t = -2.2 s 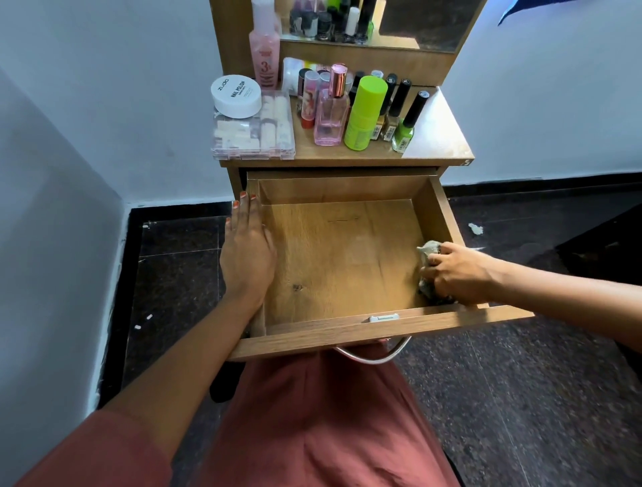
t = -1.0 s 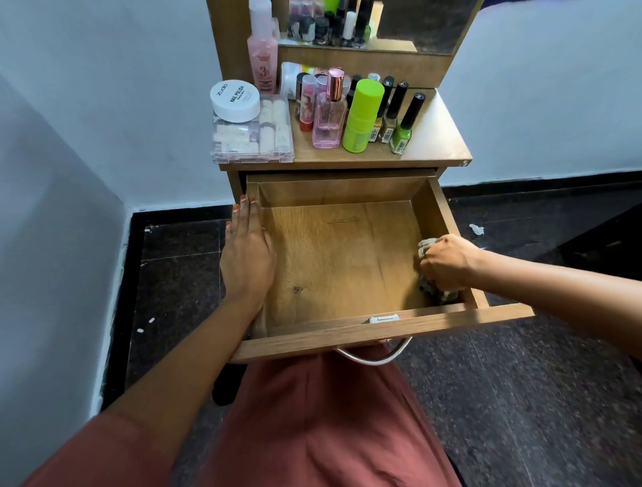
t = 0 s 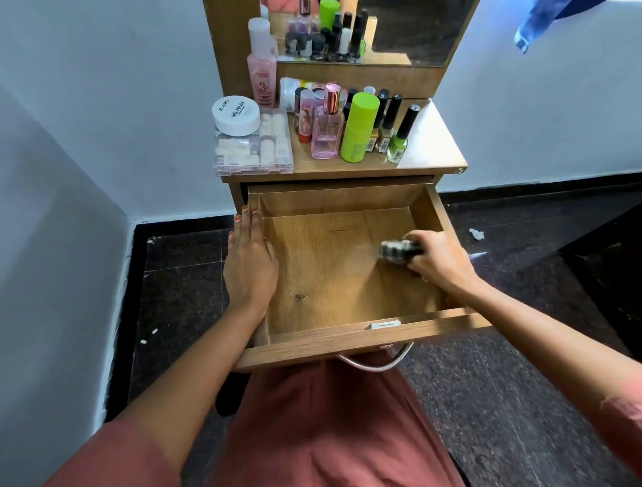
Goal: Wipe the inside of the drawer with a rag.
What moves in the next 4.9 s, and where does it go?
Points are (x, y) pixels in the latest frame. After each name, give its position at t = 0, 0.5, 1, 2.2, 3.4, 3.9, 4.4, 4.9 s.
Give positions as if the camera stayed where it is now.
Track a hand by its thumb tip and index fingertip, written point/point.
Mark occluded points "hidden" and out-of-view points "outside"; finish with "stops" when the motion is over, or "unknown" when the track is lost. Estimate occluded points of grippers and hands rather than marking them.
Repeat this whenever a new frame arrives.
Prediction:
checkered rag: (397, 251) (396, 204) (306, 210) (277, 204) (274, 217) (278, 259) (280, 243) (284, 302)
right hand: (413, 250)/(403, 234) (401, 211)/(427, 197) (307, 225)/(322, 199) (283, 214)/(284, 202) (282, 222)/(279, 200) (276, 256)/(271, 242) (277, 242)/(273, 225) (277, 304)/(269, 291)

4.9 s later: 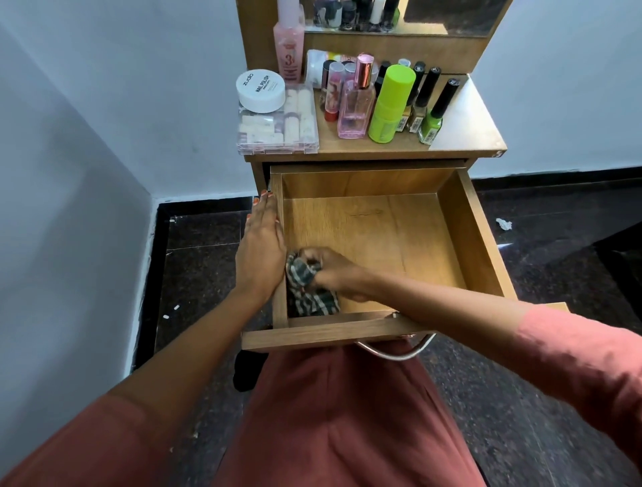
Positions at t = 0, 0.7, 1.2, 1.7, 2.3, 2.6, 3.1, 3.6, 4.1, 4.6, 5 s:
checkered rag: (307, 286) (369, 301) (351, 300) (440, 295) (336, 306) (383, 306) (335, 310) (312, 311) (443, 299) (437, 301) (469, 294)
left hand: (276, 217)/(271, 191) (280, 219)/(274, 190) (277, 217)/(272, 191) (282, 217)/(275, 192) (287, 221)/(278, 194) (284, 223)/(274, 194) (286, 222)/(275, 194) (281, 223)/(271, 196) (285, 225)/(274, 196) (282, 226)/(273, 198) (288, 225)/(278, 197)
right hand: (300, 288)/(293, 275) (370, 290)/(357, 303) (378, 299)/(353, 306) (452, 291)/(416, 292) (373, 300)/(338, 313) (405, 299)/(375, 315) (362, 303)/(334, 317) (335, 305)/(306, 317) (457, 301)/(440, 313) (455, 294)/(437, 311) (464, 291)/(453, 286)

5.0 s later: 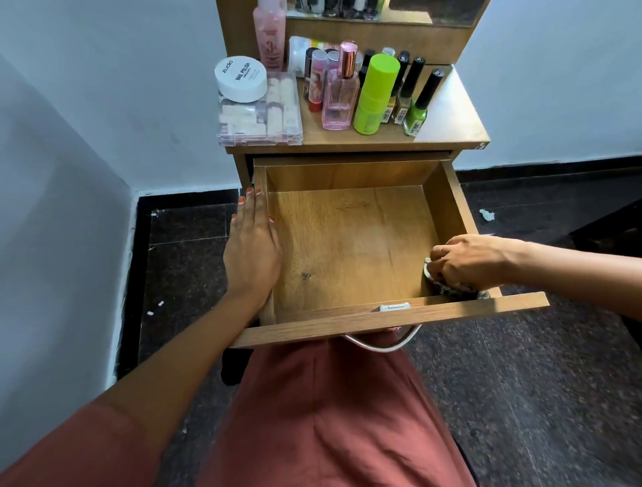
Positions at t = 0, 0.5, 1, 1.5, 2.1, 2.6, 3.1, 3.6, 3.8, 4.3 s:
checkered rag: (446, 284) (434, 283) (471, 219) (479, 269) (440, 176) (440, 174) (375, 164) (335, 170) (294, 170) (267, 175)
left hand: (266, 218)/(256, 190) (262, 218)/(252, 191) (261, 220)/(250, 191) (264, 221)/(253, 192) (263, 219)/(252, 190) (266, 221)/(256, 193) (267, 218)/(256, 190) (267, 218)/(257, 189) (266, 217)/(257, 188) (252, 217)/(244, 190)
right hand: (442, 281)/(432, 276) (455, 276)/(442, 298) (498, 225)/(460, 217) (479, 299)/(469, 288) (432, 202)/(435, 175) (444, 181)/(445, 164) (363, 173)/(366, 166) (333, 180)/(325, 162) (291, 178)/(277, 160) (285, 190)/(246, 174)

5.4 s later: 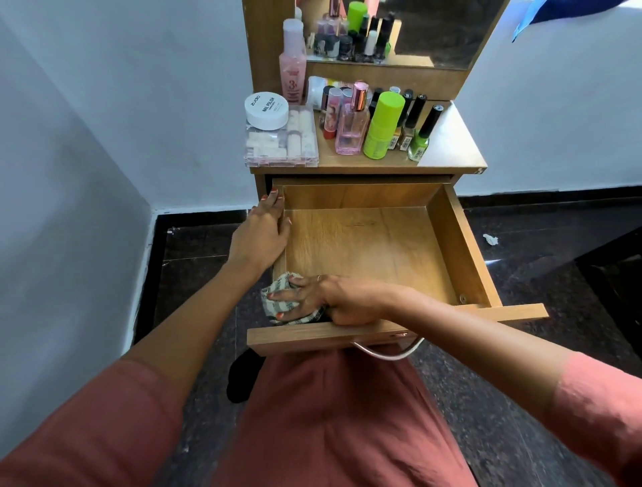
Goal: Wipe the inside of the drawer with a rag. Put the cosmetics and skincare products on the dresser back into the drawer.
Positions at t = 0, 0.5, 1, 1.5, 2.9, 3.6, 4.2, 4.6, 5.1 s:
checkered rag: (291, 299) (325, 307) (336, 307) (365, 285) (419, 224) (462, 121) (452, 118) (460, 131) (460, 131)
left hand: (287, 217)/(282, 193) (290, 220)/(284, 194) (289, 221)/(282, 195) (292, 221)/(283, 194) (419, 189)/(411, 187) (470, 161)/(464, 134) (459, 171)/(450, 137) (432, 191)/(438, 168) (292, 148)/(290, 130)
right hand: (335, 304)/(277, 309) (361, 302)/(315, 316) (366, 300)/(326, 315) (363, 277)/(352, 265) (420, 221)/(426, 208) (461, 128)/(465, 99) (453, 125)/(457, 111) (456, 156)/(449, 153) (323, 162)/(328, 151)

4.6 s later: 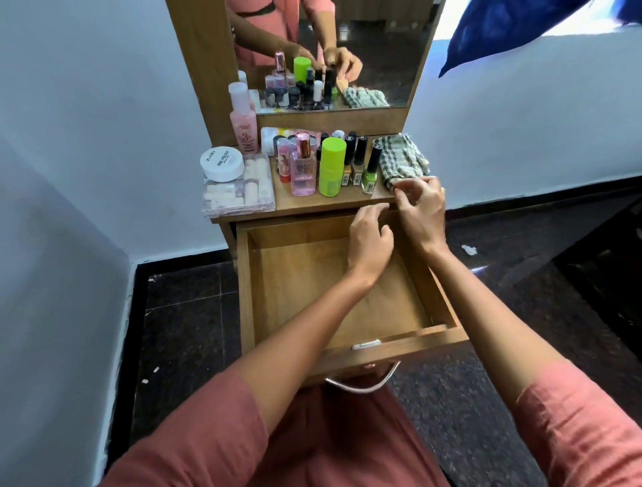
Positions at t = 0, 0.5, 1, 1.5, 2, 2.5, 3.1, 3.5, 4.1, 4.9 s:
clear plastic box: (239, 191) (239, 191) (235, 192) (233, 208) (265, 257) (303, 288) (303, 288) (301, 285) (287, 277) (284, 288)
round white jar: (222, 164) (222, 164) (216, 165) (214, 182) (243, 228) (288, 263) (282, 267) (278, 265) (265, 258) (261, 253)
left hand: (378, 226)/(382, 203) (236, 203)/(233, 187) (206, 159)/(201, 174) (210, 177)/(201, 191) (237, 228)/(235, 236) (280, 260)/(269, 257) (283, 276)/(267, 270) (299, 318)/(286, 262) (268, 293)/(271, 252) (259, 266)/(266, 252)
right hand: (398, 190)/(392, 187) (269, 213)/(274, 201) (255, 192)/(266, 192) (252, 215)/(265, 215) (291, 256)/(305, 256) (324, 293)/(330, 294) (318, 291)/(326, 291) (313, 288)/(321, 289) (300, 283)/(309, 289) (285, 268)/(276, 258)

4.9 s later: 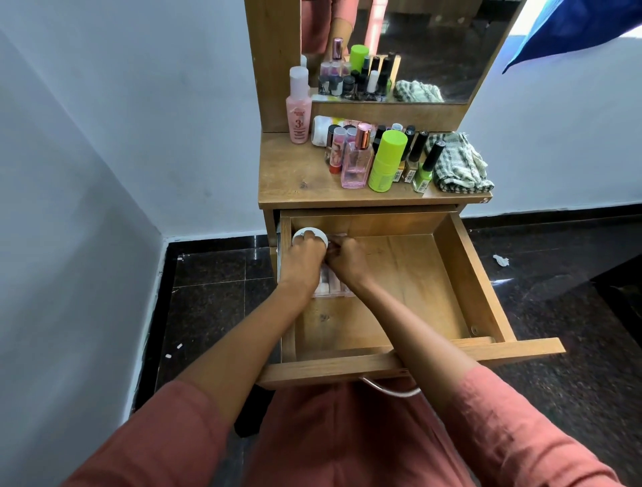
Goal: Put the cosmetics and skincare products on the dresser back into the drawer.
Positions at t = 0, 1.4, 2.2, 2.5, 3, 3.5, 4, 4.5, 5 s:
pink glass perfume bottle: (357, 161) (397, 209) (420, 227) (419, 224) (427, 224) (429, 230) (429, 230) (429, 230) hidden
lime green bottle: (387, 161) (428, 210) (447, 228) (449, 224) (465, 222) (480, 229) stops
green nail polish bottle: (426, 170) (426, 170) (426, 170) (426, 170) (426, 170) (425, 170) (445, 179) (409, 224) (400, 237)
beige nail polish bottle: (413, 161) (413, 161) (413, 161) (413, 161) (413, 161) (409, 173) (425, 183) (396, 229) (390, 239)
left hand: (307, 252)/(313, 239) (400, 209)/(395, 197) (415, 235)/(413, 220) (409, 234)/(408, 220) (417, 232)/(416, 225) (427, 125)/(426, 122) (440, 134)/(442, 133) (403, 204)/(405, 199) (391, 221)/(394, 219)
right hand: (331, 256)/(322, 245) (419, 208)/(432, 180) (447, 234)/(449, 212) (449, 231)/(450, 208) (454, 207)/(459, 194) (436, 148)/(439, 134) (458, 157)/(454, 143) (422, 217)/(418, 204) (412, 223)/(412, 217)

